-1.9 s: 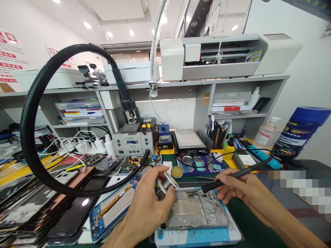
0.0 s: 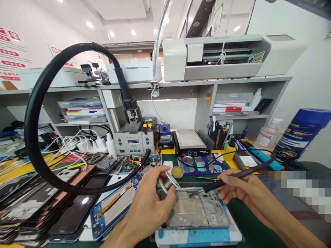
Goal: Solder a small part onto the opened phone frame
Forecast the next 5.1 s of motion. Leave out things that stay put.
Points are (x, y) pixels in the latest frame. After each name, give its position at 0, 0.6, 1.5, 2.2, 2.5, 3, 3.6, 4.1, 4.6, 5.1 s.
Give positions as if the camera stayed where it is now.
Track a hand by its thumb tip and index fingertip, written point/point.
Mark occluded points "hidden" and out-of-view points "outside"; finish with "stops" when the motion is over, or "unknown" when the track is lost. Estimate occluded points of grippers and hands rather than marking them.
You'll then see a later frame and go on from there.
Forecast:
right hand: (220, 175)/(220, 182) (217, 171)/(220, 185) (217, 173)/(220, 185) (221, 178)/(220, 183) (222, 177)/(220, 181) (221, 178)/(220, 179) (222, 181)/(223, 179) (222, 181)/(224, 178) (223, 177)/(226, 176) (222, 178)/(225, 177)

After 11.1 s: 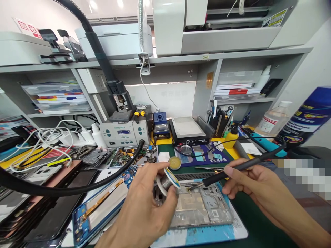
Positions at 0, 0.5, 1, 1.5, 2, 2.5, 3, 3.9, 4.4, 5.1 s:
right hand: (224, 167)/(225, 170) (225, 165)/(225, 169) (223, 164)/(226, 172) (223, 165)/(226, 171) (226, 171)/(226, 175) (226, 171)/(218, 171) (226, 170)/(220, 171) (227, 169)/(223, 172) stops

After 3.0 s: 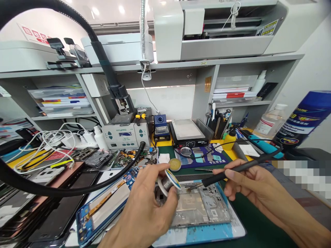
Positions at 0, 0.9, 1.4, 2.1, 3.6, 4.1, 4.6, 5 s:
black soldering iron: (227, 173) (227, 174) (226, 174) (226, 174) (227, 173) (227, 173) (234, 174) (230, 173)
right hand: (224, 170)/(218, 172) (224, 170)/(221, 173) (225, 168)/(223, 173) (224, 168)/(222, 171) (224, 168)/(222, 170) (224, 168)/(221, 172) (226, 167)/(226, 173) (225, 168)/(224, 173)

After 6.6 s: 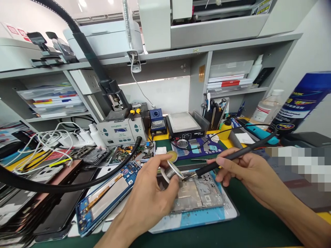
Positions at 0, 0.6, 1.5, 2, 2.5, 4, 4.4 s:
solder wire spool: (171, 174) (156, 162) (161, 144) (165, 142) (163, 147) (147, 149) (147, 149)
black soldering iron: (221, 162) (223, 159) (209, 138) (201, 137) (202, 138) (208, 139) (208, 141)
left hand: (175, 174)/(173, 157) (161, 158)/(154, 145) (167, 142)/(160, 127) (171, 141)/(161, 125) (172, 145)/(165, 129) (158, 148)/(153, 136) (157, 146)/(148, 140)
right hand: (216, 160)/(215, 161) (217, 151)/(219, 155) (189, 141)/(193, 147) (182, 147)/(182, 155) (183, 147)/(186, 154) (189, 144)/(195, 149) (189, 149)/(193, 151)

